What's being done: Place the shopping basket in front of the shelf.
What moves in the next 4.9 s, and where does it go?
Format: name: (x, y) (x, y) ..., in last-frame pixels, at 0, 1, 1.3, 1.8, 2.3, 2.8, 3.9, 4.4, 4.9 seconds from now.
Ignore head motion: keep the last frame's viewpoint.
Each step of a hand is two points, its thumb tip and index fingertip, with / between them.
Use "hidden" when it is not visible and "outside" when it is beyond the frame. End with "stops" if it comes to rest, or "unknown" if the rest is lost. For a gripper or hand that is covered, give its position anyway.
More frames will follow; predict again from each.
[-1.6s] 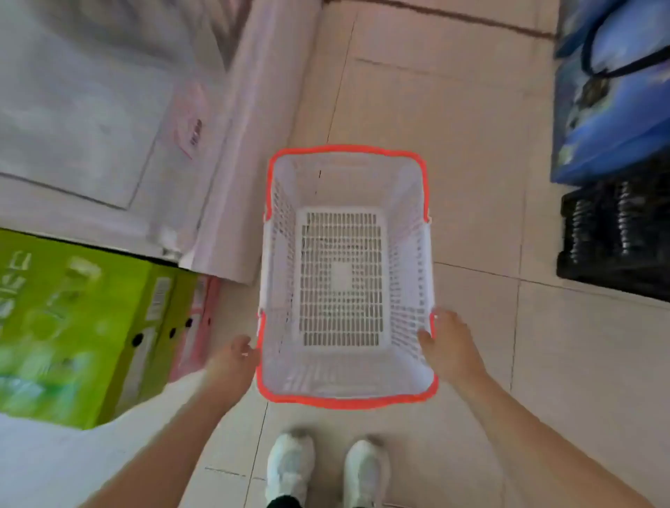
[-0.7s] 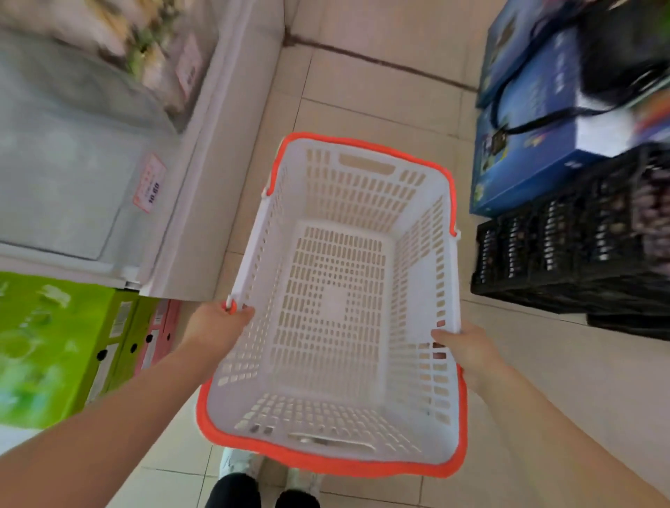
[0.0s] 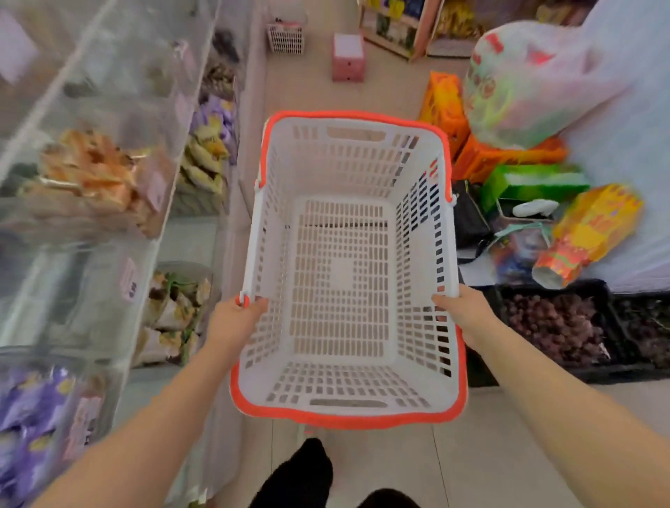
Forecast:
white shopping basket with orange handles: (348, 271) (312, 64) (313, 24) outside outside outside (308, 6) (302, 39) (315, 55)
left hand: (267, 300)/(269, 304) (264, 46)/(261, 47) outside outside outside outside outside outside (312, 8)/(311, 11)
right hand: (433, 298)/(431, 292) (359, 52)/(361, 56) (355, 14)/(356, 20) outside outside outside outside outside outside/(300, 2)

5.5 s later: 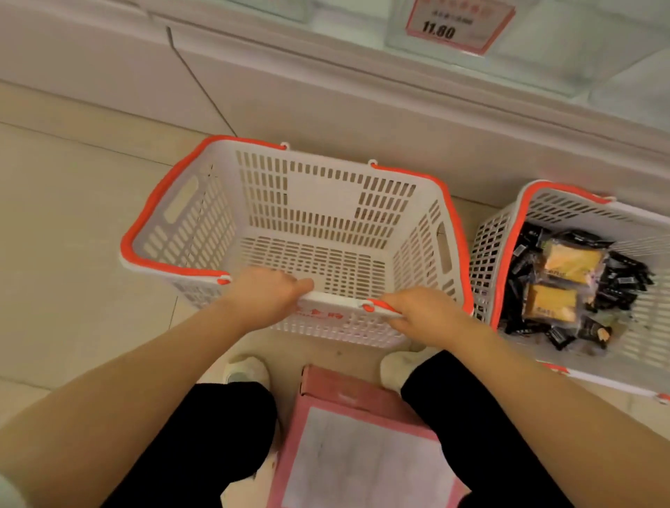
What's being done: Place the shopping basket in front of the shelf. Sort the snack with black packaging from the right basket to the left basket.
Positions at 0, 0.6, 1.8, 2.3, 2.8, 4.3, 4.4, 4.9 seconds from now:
white shopping basket with orange handles: (306, 246) (303, 248) (335, 225) stops
yellow cake in clear wrapper: (572, 263) (572, 263) (572, 263) (572, 263) (602, 273) (603, 286) stops
yellow cake in clear wrapper: (551, 303) (551, 303) (545, 301) (585, 319) (607, 340) stops
bunch of black snack packets: hidden hidden hidden hidden hidden (460, 300) (482, 294) (374, 249)
bunch of black snack packets: hidden hidden hidden hidden hidden (577, 298) (589, 297) (471, 279)
left hand: (294, 293)/(303, 280) (352, 346)/(367, 328) (531, 306)/(526, 298) (529, 263)/(522, 249) (506, 275)/(512, 264) (506, 301)/(507, 294) (537, 298)/(536, 284) (407, 256)/(399, 255)
right hand: (381, 314)/(380, 311) (377, 349)/(384, 332) (555, 303)/(547, 302) (548, 304)/(543, 300) (549, 272)/(548, 251) (575, 293)/(579, 286) (594, 293)/(594, 288) (470, 280)/(469, 263)

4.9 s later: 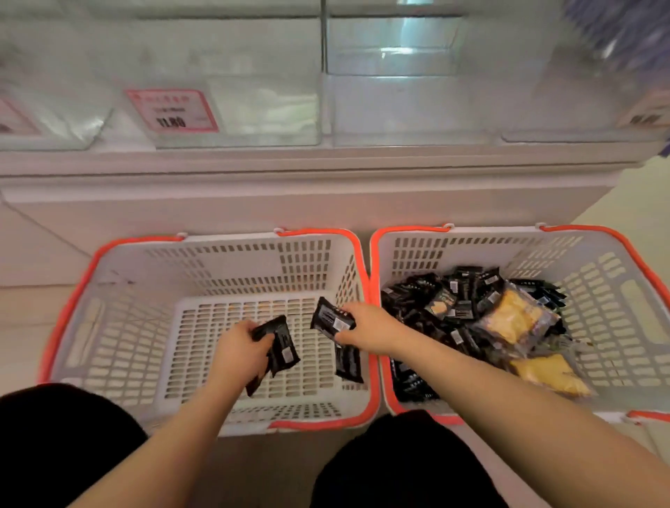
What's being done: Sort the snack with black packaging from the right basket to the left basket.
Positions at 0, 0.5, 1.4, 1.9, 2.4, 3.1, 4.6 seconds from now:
bunch of black snack packets: (274, 348) (280, 378) (280, 378) (280, 378) (280, 378) (280, 378) hidden
bunch of black snack packets: hidden hidden hidden (416, 296) (412, 296) (415, 295) (383, 289)
bunch of black snack packets: hidden hidden hidden (438, 306) (454, 325) (456, 292) (445, 257)
left hand: (270, 331)/(263, 334) (337, 353)/(343, 342) (417, 329)/(394, 318) (418, 300)/(411, 283) (410, 294)/(398, 279) (431, 309)/(405, 288) (384, 293)/(381, 264)
right hand: (332, 333)/(335, 318) (442, 326)/(439, 324) (459, 337)/(452, 331) (433, 310)/(433, 287) (447, 336)/(447, 313) (446, 293)/(462, 282) (439, 270)/(447, 253)

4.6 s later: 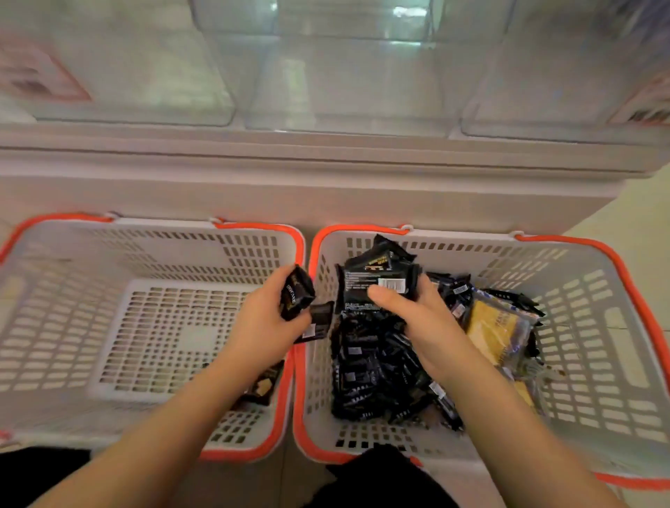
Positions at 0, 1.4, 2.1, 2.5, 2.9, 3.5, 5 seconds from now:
bunch of black snack packets: hidden hidden (374, 347) (375, 323) (377, 327) (386, 308) hidden
left hand: (306, 308)/(306, 274) (366, 389)/(364, 365) (383, 357)/(367, 339) (376, 334)/(367, 305) (375, 338)/(373, 306) (383, 311)/(377, 296) (361, 364)/(367, 351)
right hand: (365, 290)/(383, 268) (389, 403)/(402, 373) (398, 358)/(396, 312) (408, 349)/(402, 323) (383, 350)/(401, 322) (378, 350)/(393, 332) (424, 380)/(426, 358)

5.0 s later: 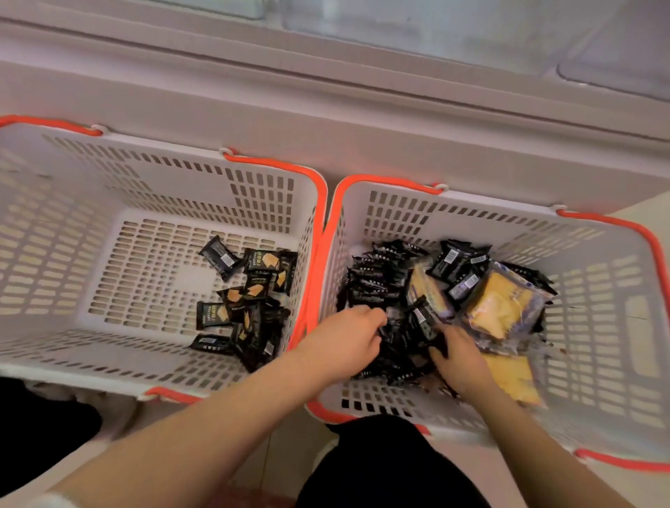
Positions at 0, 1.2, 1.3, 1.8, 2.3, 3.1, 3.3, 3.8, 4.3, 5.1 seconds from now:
bunch of black snack packets: hidden (366, 348) (367, 351) (366, 329) (361, 339) (229, 257) (228, 299) (211, 322) (211, 322) hidden
bunch of black snack packets: hidden (388, 345) (398, 335) (398, 353) (389, 360) (294, 246) (264, 277) (256, 271) (256, 271) hidden
bunch of black snack packets: hidden hidden hidden hidden hidden hidden hidden hidden (372, 258) (378, 272)
bunch of black snack packets: hidden hidden hidden hidden hidden hidden hidden hidden (396, 255) (415, 272)
left hand: (377, 328)/(382, 315) (367, 364)/(364, 336) (364, 368)/(365, 337) (357, 325)/(364, 309) (372, 340)/(366, 317) (230, 264)/(221, 256) (221, 314)/(211, 309) (312, 307)/(328, 296) (374, 275)/(359, 245) (376, 275)/(367, 263)
right hand: (430, 347)/(433, 325) (395, 348)/(406, 320) (408, 338)/(417, 314) (414, 356)/(399, 327) (410, 381)/(396, 329) (261, 246)/(272, 227) (229, 302)/(245, 258) (400, 286)/(396, 275) (397, 262)/(405, 235) (420, 274)/(426, 255)

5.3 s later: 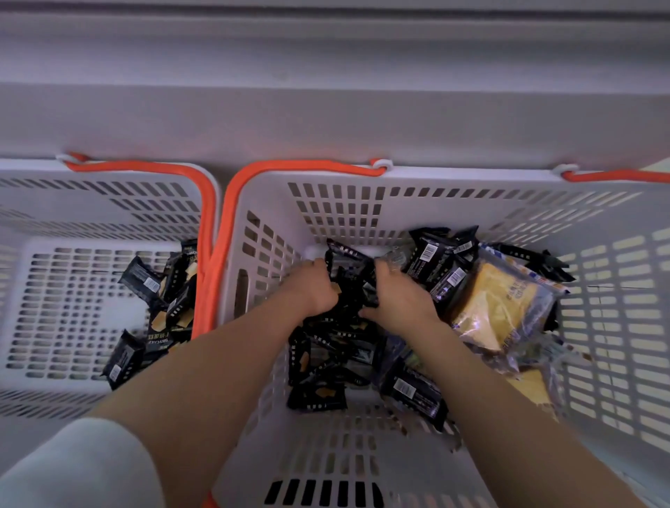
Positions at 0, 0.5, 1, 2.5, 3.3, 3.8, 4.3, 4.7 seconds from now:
bunch of black snack packets: (340, 278) (345, 290) (353, 274) hidden hidden hidden hidden hidden
bunch of black snack packets: (368, 288) (370, 310) (432, 318) hidden hidden hidden hidden hidden
bunch of black snack packets: hidden hidden hidden hidden (360, 322) (350, 308) (362, 299) (317, 238)
bunch of black snack packets: hidden hidden hidden hidden (426, 264) (415, 250) (387, 265) (377, 280)
left hand: (337, 285)/(321, 268) (355, 320)/(334, 273) (366, 310)/(358, 264) (302, 354)/(315, 326) (358, 316)/(353, 300) (354, 317)/(337, 283) (368, 314)/(355, 285) (328, 247)/(299, 201)
right hand: (357, 310)/(374, 269) (358, 328)/(383, 300) (403, 315)/(430, 290) (384, 363)/(397, 342) (407, 279)/(434, 255) (398, 258)/(427, 233) (402, 277)/(399, 246) (342, 270)/(371, 238)

